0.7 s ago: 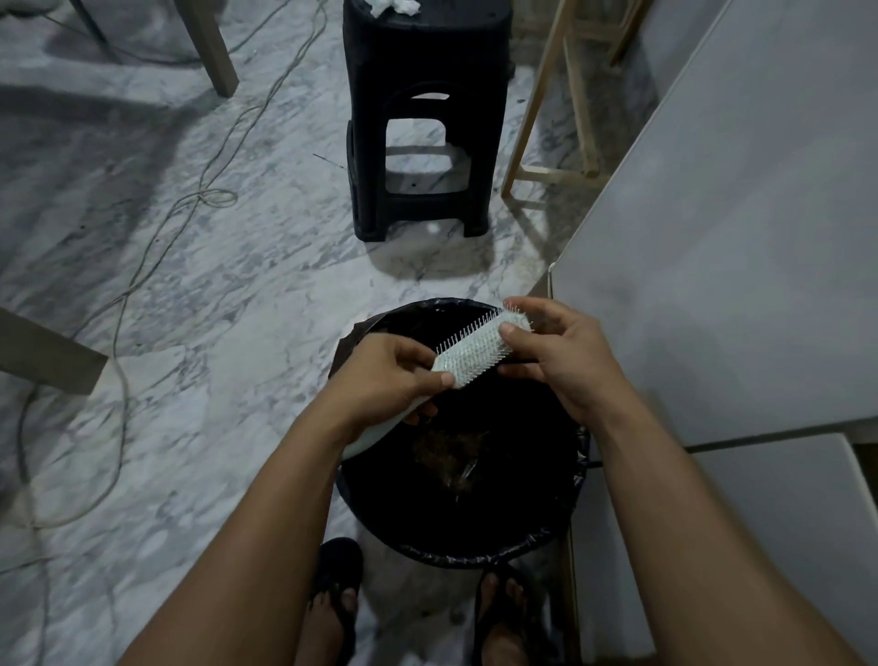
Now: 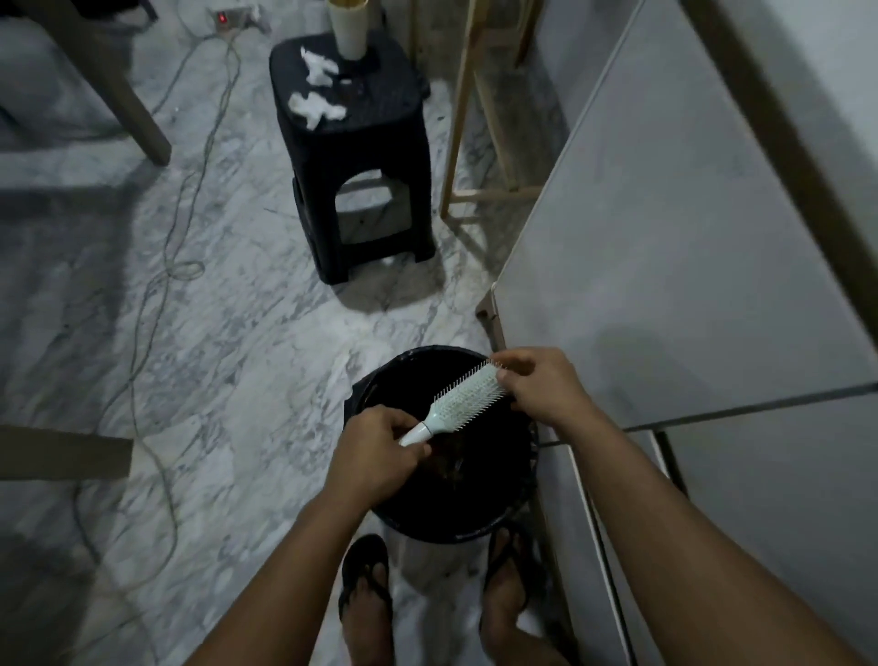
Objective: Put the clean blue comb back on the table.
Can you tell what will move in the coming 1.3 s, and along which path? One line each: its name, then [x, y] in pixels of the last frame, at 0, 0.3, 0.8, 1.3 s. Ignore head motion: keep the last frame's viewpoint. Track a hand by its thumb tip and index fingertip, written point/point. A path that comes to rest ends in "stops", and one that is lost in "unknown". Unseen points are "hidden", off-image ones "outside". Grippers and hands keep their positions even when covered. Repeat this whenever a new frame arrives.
pale blue hairbrush comb: [439, 419] [504, 347] hidden hidden
left hand: [429, 444]/[429, 428] [451, 402]/[471, 373] unknown
right hand: [494, 370]/[488, 359] [615, 268]/[613, 264] unknown

